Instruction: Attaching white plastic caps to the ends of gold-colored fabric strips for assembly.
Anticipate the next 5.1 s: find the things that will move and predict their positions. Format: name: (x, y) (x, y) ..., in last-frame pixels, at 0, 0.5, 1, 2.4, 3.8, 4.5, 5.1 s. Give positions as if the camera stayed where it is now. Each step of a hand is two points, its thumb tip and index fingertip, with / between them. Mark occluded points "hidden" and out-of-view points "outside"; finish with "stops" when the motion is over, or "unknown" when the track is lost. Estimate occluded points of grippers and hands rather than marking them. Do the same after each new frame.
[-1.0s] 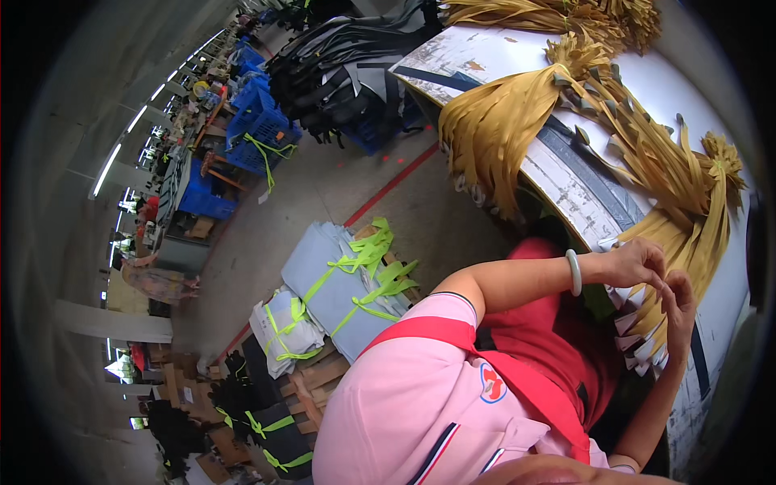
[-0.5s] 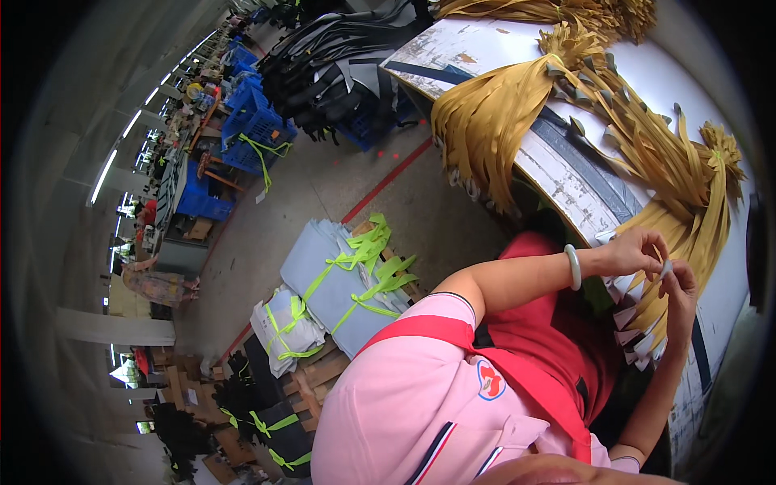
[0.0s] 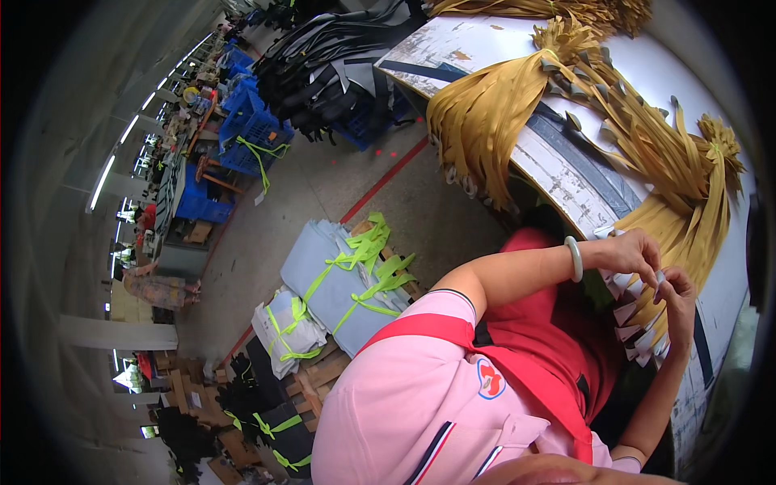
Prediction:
gold fabric strip with white-grey end cap: (660, 276) (663, 261) (652, 236) (588, 92) hidden hidden hidden
gold fabric strip with white-grey end cap: hidden hidden hidden hidden (657, 248) (650, 238) (645, 269)
left hand: (652, 283)/(654, 273) (658, 265)/(655, 262) (650, 240)/(646, 242) (580, 89)/(582, 85) (651, 251)/(652, 246) (643, 241)/(646, 232) (636, 273)/(631, 263)
right hand: (663, 280)/(662, 281) (666, 264)/(669, 270) (657, 240)/(660, 241) (673, 307)/(669, 305) (659, 257)/(654, 252) (652, 244)/(655, 246) (655, 267)/(651, 276)

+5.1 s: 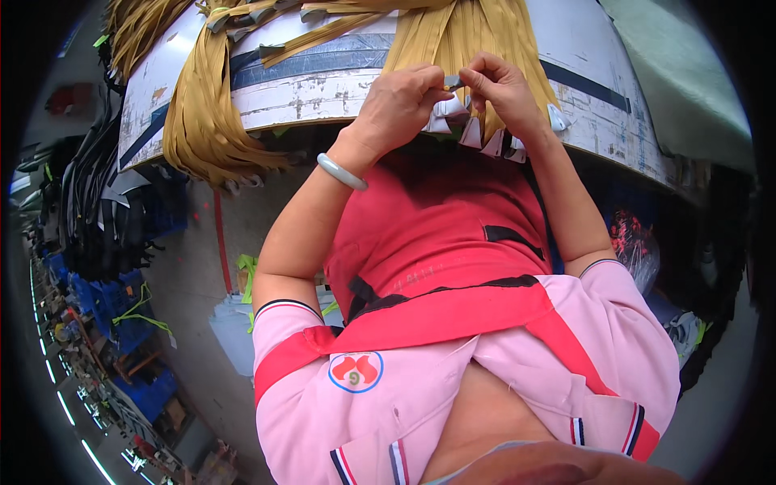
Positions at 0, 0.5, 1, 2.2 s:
gold fabric strip with white-grey end cap: hidden (399, 80) (402, 80) (428, 65)
left hand: (446, 95)/(431, 93) (371, 76)/(373, 72) (395, 98)/(401, 94) (429, 77)/(428, 62)
right hand: (461, 72)/(466, 82) (460, 89)/(462, 88) (424, 105)/(422, 92) (439, 66)/(443, 65)

